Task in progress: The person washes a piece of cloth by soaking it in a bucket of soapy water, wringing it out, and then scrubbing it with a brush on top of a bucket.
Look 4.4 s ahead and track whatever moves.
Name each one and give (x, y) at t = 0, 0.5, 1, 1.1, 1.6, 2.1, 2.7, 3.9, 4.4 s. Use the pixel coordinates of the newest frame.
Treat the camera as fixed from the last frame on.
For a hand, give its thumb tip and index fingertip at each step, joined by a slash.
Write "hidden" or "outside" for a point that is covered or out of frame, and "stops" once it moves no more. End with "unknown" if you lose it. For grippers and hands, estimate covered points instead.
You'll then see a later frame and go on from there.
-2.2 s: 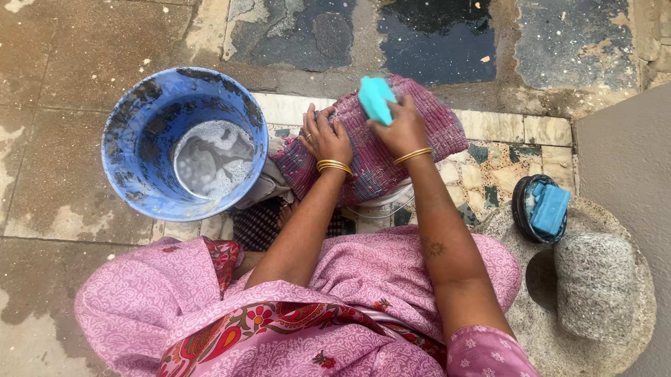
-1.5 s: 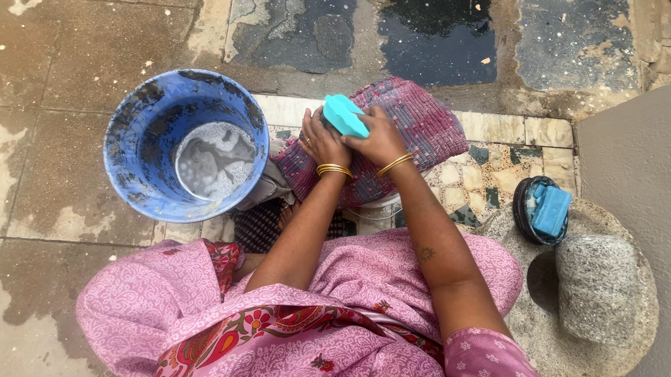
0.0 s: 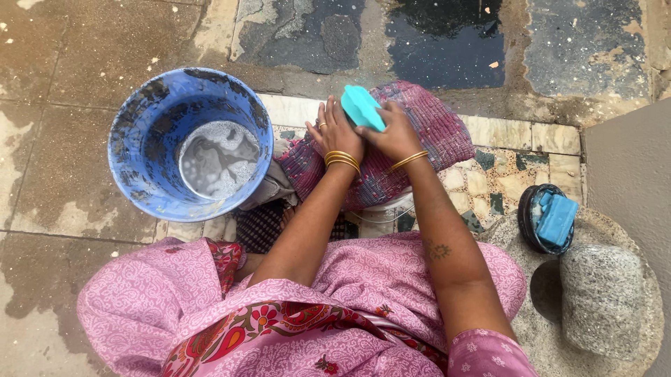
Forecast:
turquoise scrub brush: (362, 108) (388, 93) (393, 92) (364, 104) (368, 101) (371, 102) (364, 104) (392, 66) (433, 92)
right hand: (365, 126)/(382, 104) (376, 121)/(395, 95) (382, 118)/(400, 93) (367, 124)/(382, 99) (369, 123)/(383, 98) (369, 126)/(382, 101) (366, 124)/(380, 99) (381, 93)/(399, 69) (421, 116)/(442, 90)

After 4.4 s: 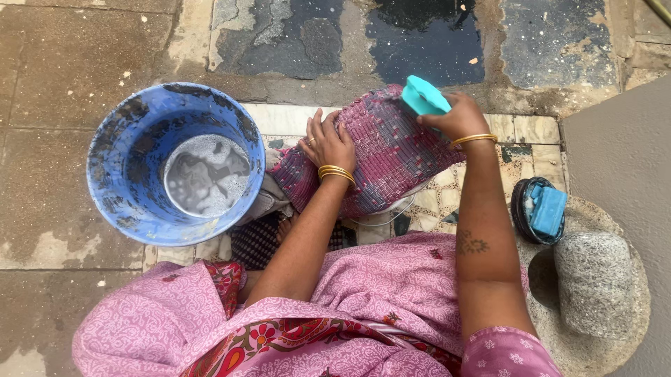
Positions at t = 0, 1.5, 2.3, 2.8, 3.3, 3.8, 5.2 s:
turquoise scrub brush: (426, 97) (431, 152) (403, 156) (379, 126) (360, 109) (412, 171) (369, 133)
right hand: (415, 122)/(434, 95) (423, 179)/(435, 149) (396, 181)/(410, 152) (374, 155)/(393, 130) (355, 135)/(375, 115) (403, 195)/(424, 170) (367, 159)/(385, 134)

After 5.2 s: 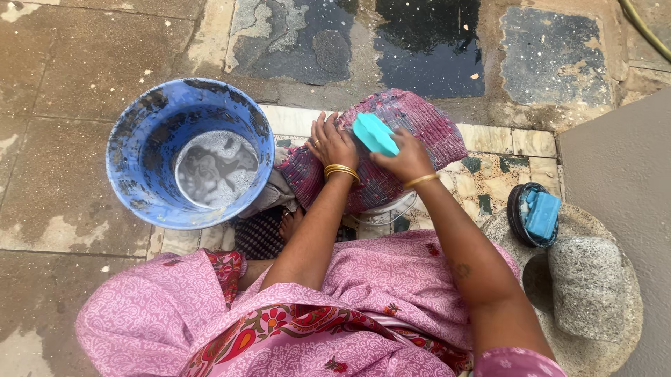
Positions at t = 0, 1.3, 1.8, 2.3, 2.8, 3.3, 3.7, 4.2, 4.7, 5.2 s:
turquoise scrub brush: (375, 135) (384, 137) (419, 161) (389, 102) (426, 150) (420, 129) (407, 112) (407, 115) (397, 112) (389, 104)
left hand: (341, 129)/(335, 115) (346, 132)/(342, 111) (349, 136)/(356, 120) (372, 130)/(355, 110) (370, 132)/(355, 112) stops
right hand: (372, 159)/(390, 137) (381, 159)/(397, 139) (413, 183)/(430, 165) (384, 126)/(403, 106) (416, 173)/(441, 152) (417, 152)/(431, 134) (403, 136)/(423, 115) (401, 136)/(422, 114) (392, 137)/(406, 102) (386, 125)/(401, 92)

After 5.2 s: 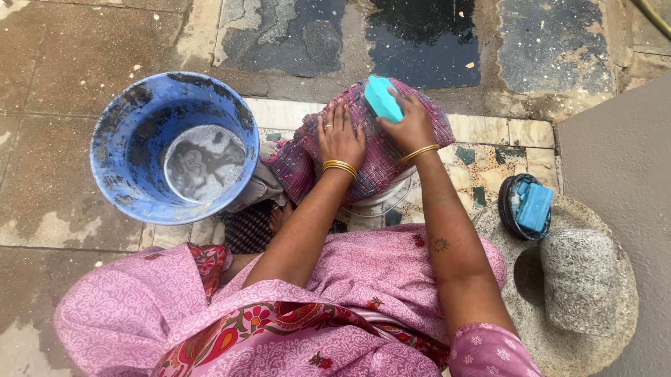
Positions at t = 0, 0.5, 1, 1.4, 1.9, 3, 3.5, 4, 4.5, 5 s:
turquoise scrub brush: (383, 98) (393, 100) (371, 110) (388, 104) (379, 106) (403, 115) (406, 119) (405, 115) (408, 127) (400, 131)
right hand: (380, 120)/(395, 86) (383, 125)/(411, 90) (380, 135)/(385, 89) (384, 129)/(396, 84) (380, 134)/(388, 89) (402, 144)/(417, 107) (408, 144)/(425, 105) (409, 147)/(418, 107) (409, 154)/(417, 113) (400, 156)/(408, 117)

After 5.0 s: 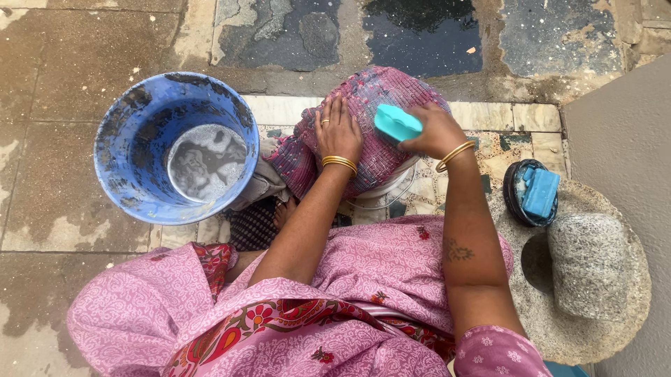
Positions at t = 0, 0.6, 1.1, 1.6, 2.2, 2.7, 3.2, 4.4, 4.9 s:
turquoise scrub brush: (397, 123) (384, 117) (386, 97) (400, 85) (415, 85) (436, 79) (388, 93) (370, 92) (408, 89)
right hand: (398, 148)/(405, 108) (391, 145)/(395, 107) (385, 122)/(400, 90) (390, 116)/(403, 87) (398, 112)/(414, 85) (420, 105)/(441, 78) (385, 120)/(397, 93) (373, 112)/(388, 81) (397, 116)/(414, 85)

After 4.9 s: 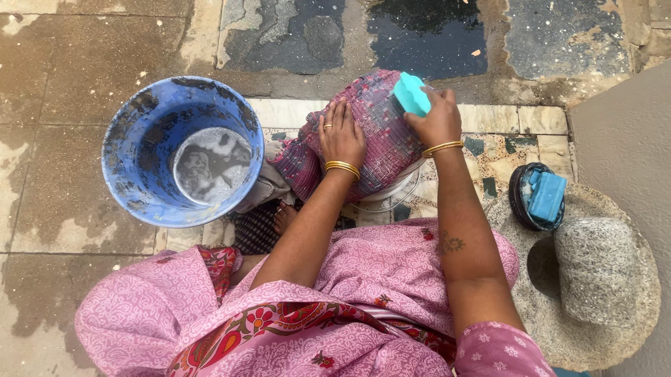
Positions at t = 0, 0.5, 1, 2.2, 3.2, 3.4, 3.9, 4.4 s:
turquoise scrub brush: (412, 94) (405, 103) (386, 101) (433, 108) (395, 109) (416, 95) (443, 175) hidden
right hand: (401, 121)/(418, 91) (402, 126)/(418, 96) (387, 120)/(402, 91) (426, 138)/(439, 104) (394, 130)/(407, 101) (413, 118)/(431, 93) (451, 152)/(457, 164) (471, 103)/(452, 135)

